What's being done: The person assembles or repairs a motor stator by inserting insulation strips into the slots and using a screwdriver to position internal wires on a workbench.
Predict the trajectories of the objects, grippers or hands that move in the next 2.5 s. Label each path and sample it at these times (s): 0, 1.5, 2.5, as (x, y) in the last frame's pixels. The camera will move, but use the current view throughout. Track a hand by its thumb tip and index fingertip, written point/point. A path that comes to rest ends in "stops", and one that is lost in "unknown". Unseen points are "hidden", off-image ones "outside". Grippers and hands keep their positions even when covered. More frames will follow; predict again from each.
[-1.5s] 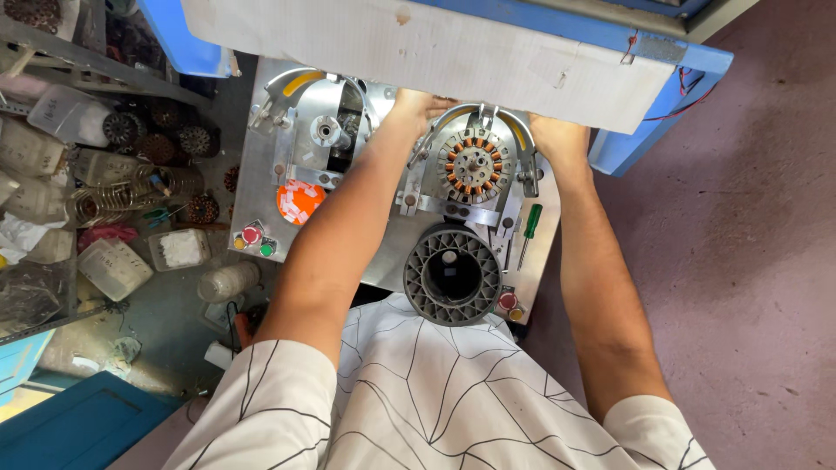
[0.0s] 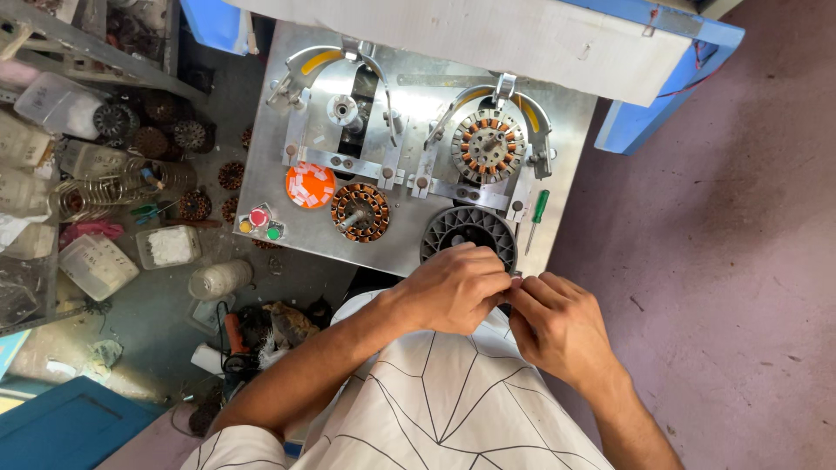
thin dark wire sleeve: (515, 275) (489, 235) (462, 214)
left hand: (497, 298)/(501, 290) (468, 211)/(472, 210) (459, 188)/(460, 175)
right hand: (519, 310)/(513, 300) (505, 262)/(505, 250) (465, 227)/(456, 229)

